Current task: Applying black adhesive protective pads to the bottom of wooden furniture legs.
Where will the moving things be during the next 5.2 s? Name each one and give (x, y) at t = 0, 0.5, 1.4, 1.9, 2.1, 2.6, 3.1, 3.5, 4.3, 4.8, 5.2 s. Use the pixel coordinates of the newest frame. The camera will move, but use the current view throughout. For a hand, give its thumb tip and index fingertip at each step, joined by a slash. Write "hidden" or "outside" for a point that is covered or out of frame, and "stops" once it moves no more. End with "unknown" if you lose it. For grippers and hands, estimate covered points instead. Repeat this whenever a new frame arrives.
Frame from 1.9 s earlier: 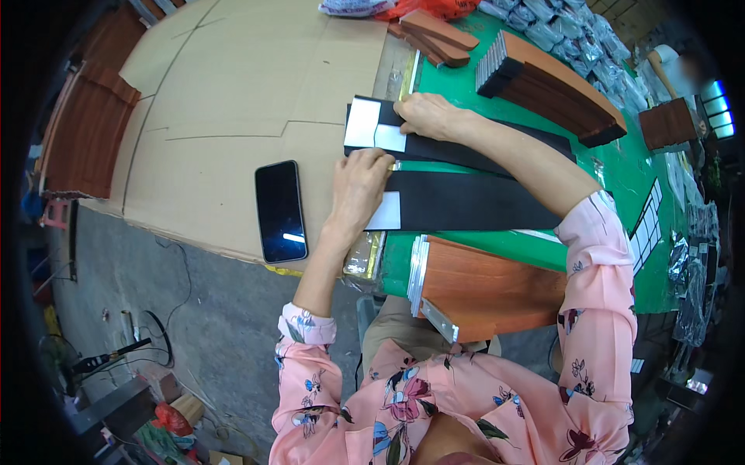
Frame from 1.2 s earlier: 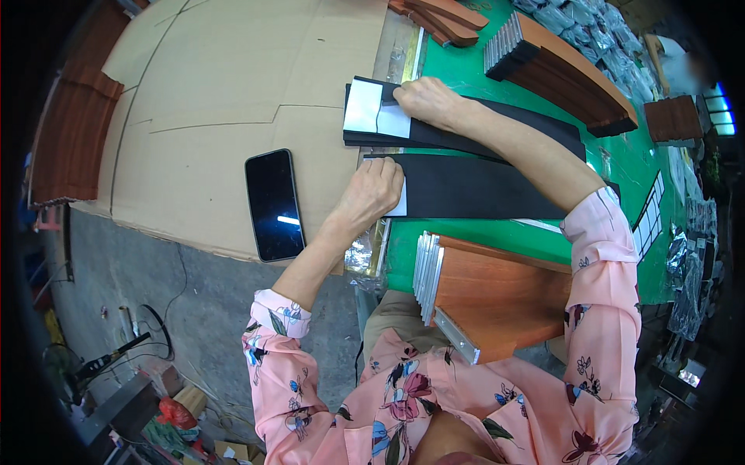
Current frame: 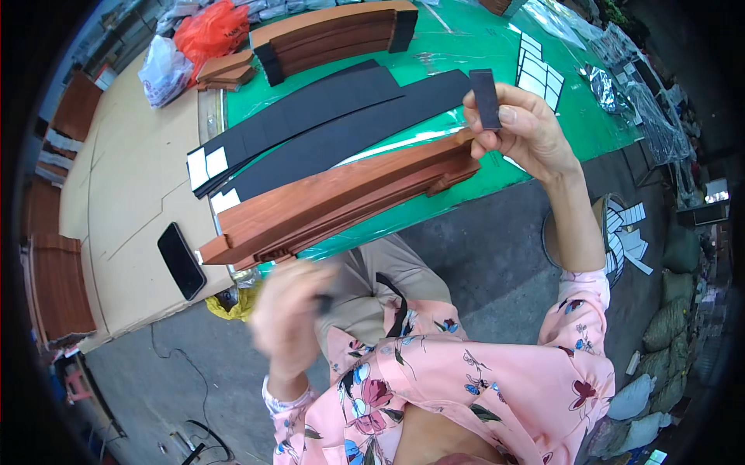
curved wooden furniture leg: (338, 195) (350, 190) (345, 194) (340, 197) (340, 196) (335, 195) (331, 197) (327, 194) (312, 198) (315, 203) (319, 158)
black adhesive pad: (484, 99) (487, 122) (459, 138) (457, 139) (458, 138) (456, 137) (454, 138) (450, 134) (445, 128) hidden hidden
black adhesive pad: (322, 305) (474, 206) (475, 198) (474, 199) (475, 200) (470, 198) (467, 198) (464, 196) (463, 191) (436, 184) (408, 178)
left hand: (315, 299)/(314, 272) (458, 208)/(462, 181) (458, 195)/(457, 184) (456, 195)/(456, 186) (456, 195)/(456, 185) (448, 197)/(450, 186) (446, 194)/(447, 187) (445, 195)/(447, 185) (447, 192)/(449, 181) (443, 186)/(442, 185) (401, 178)/(407, 179)
right hand: (498, 112)/(459, 102) (501, 129)/(496, 113) (480, 139)/(474, 122) (478, 140)/(472, 123) (478, 138)/(473, 123) (477, 137)/(474, 123) (476, 138)/(472, 125) (473, 143)/(466, 113) (467, 138)/(460, 117) (460, 141)/(452, 126) (473, 154)/(467, 130)

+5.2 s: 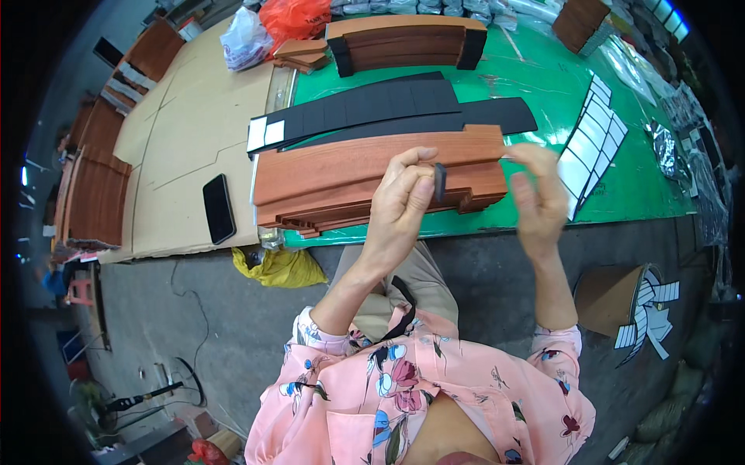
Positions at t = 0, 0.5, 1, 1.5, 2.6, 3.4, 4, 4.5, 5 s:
curved wooden furniture leg: (384, 144) (384, 144) (384, 144) (384, 144) (347, 144) (362, 174) (309, 188) (288, 201) (288, 205)
black adhesive pad: (439, 181) (421, 193) (422, 230) (536, 126) (572, 143) (593, 150) (382, 156) (372, 170) (369, 172)
left hand: (431, 179)/(439, 183) (383, 187)/(395, 192) (362, 206)/(353, 193) (259, 151)/(267, 151) (237, 188)/(221, 170) (262, 217)/(241, 203) (266, 205)/(258, 183) (270, 203)/(262, 185) (271, 203)/(264, 188)
right hand: (506, 175)/(504, 150) (400, 202)/(394, 181) (381, 209)/(375, 190) (508, 104)/(506, 111) (556, 143)/(537, 128) (579, 158)/(569, 144) (281, 185)/(270, 168) (276, 193)/(257, 178) (276, 196)/(263, 182)

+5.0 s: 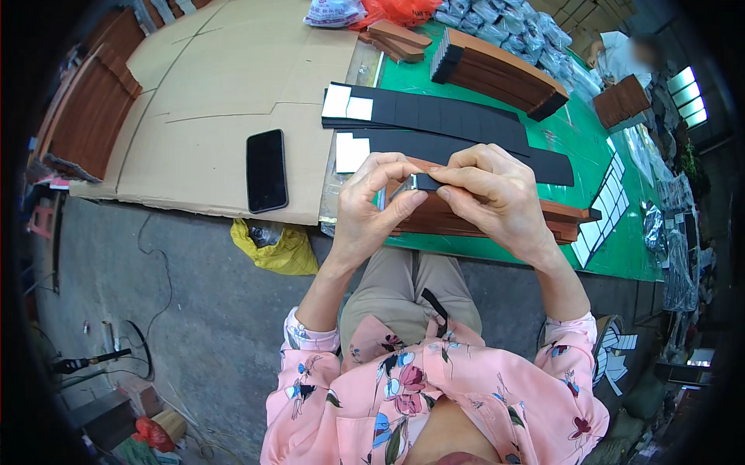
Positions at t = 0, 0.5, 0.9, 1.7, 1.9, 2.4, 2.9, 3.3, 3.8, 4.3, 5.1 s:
curved wooden furniture leg: (463, 209) (481, 216) (485, 219) (533, 211) (534, 204) (496, 206) (546, 145) (525, 60) (509, 59) stops
black adhesive pad: (427, 181) (416, 175) (406, 171) (396, 178) (405, 141) (430, 49) (430, 49) (430, 49) (430, 49) (430, 49) hidden
left hand: (421, 197)/(416, 177) (416, 193)/(412, 173) (412, 190)/(410, 172) (408, 192)/(419, 176) (397, 189)/(410, 177) (368, 196)/(363, 175) (402, 85)/(402, 91) (446, 30)/(442, 23) (437, 32)/(432, 30) (441, 34)/(436, 22) (435, 40)/(430, 24)
right hand: (448, 195)/(443, 174) (449, 196)/(445, 171) (448, 195)/(450, 173) (446, 196)/(446, 178) (443, 204)/(441, 184) (618, 223)/(613, 209) (621, 186)/(606, 175) (589, 99)/(583, 95) (566, 91)/(564, 87) (563, 93)/(562, 91) (570, 99)/(571, 97)

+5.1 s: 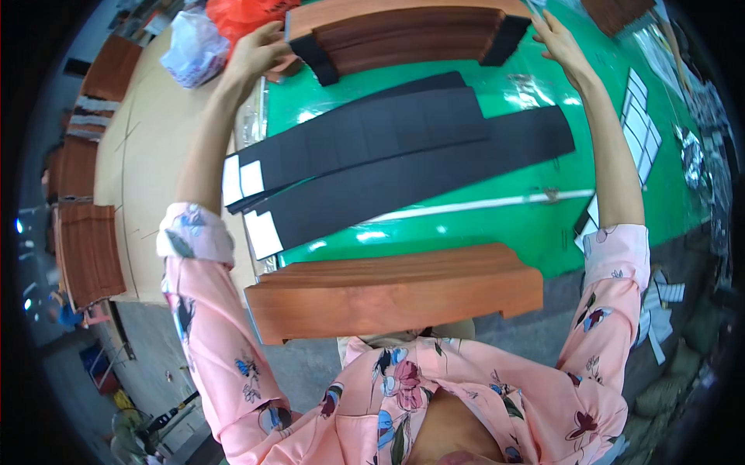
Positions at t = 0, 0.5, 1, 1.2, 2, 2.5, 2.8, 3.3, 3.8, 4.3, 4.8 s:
curved wooden furniture leg: (396, 306) (396, 306) (389, 286) (387, 291) (382, 302) (382, 302) (382, 302) (382, 302) (382, 302) (382, 302) (385, 270)
black adhesive pad: hidden hidden hidden hidden (244, 160) (244, 160) (248, 157) (255, 151) (249, 138) (262, 165) (589, 295)
black adhesive pad: hidden hidden hidden hidden hidden hidden hidden (265, 200) (275, 201) (184, 279) (505, 353)
left hand: (291, 43)/(283, 22) (224, 262)/(227, 235) (270, 324)/(259, 313) (252, 334)/(244, 321) (199, 313)/(212, 274) (271, 214)/(269, 204) (276, 212)/(275, 203) (263, 210)/(263, 199) (264, 203)/(268, 194) (175, 283)/(181, 253) (489, 343)/(497, 335)
right hand: (536, 22)/(541, 16) (603, 226)/(588, 217) (548, 289)/(558, 258) (573, 278)/(577, 248) (605, 244)/(583, 202) (307, 149)/(305, 140) (272, 160)/(272, 150) (273, 153)/(273, 143) (265, 134)/(276, 134) (287, 158)/(293, 133) (587, 281)/(585, 255)

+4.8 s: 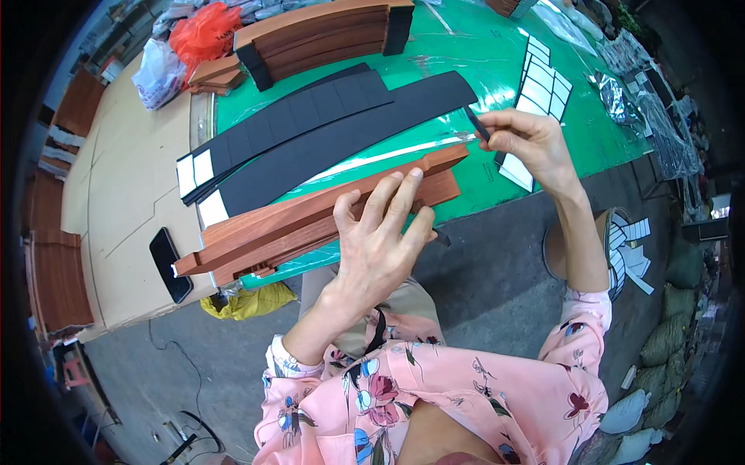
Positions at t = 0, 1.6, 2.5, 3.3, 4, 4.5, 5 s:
black adhesive pad: (477, 124) (445, 155) (444, 156) (434, 156) (453, 158) stops
black adhesive pad: (442, 238) (440, 215) hidden (434, 209) (431, 217) (421, 219) (444, 243)
left hand: (424, 236)/(423, 214) (426, 215)/(418, 215) unknown
right hand: (486, 138)/(476, 122) (465, 163)/(457, 143) (462, 162)/(456, 145) (441, 168)/(439, 150) (468, 201)/(461, 187) (421, 236)/(414, 206) (441, 254)/(440, 236)

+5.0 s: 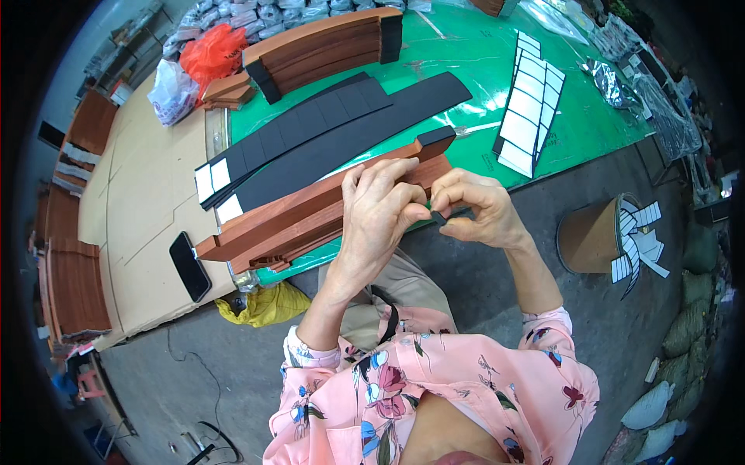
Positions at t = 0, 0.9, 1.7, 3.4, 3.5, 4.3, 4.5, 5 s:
curved wooden furniture leg: (320, 200) (328, 196) (320, 199) (301, 226) (301, 224) (296, 231) stops
black adhesive pad: (439, 217) (482, 137) (478, 172) (241, 238) (238, 236) (225, 248) stops
left hand: (434, 218)/(418, 199) (199, 265)/(179, 251) (211, 274)/(181, 261) (227, 257)/(209, 239) (229, 256)/(213, 238) (234, 256)/(224, 240) stops
right hand: (438, 229)/(435, 211) (483, 144)/(478, 132) (472, 181)/(469, 167) (258, 250)/(243, 234) (255, 247)/(240, 230) (240, 249)/(221, 239) stops

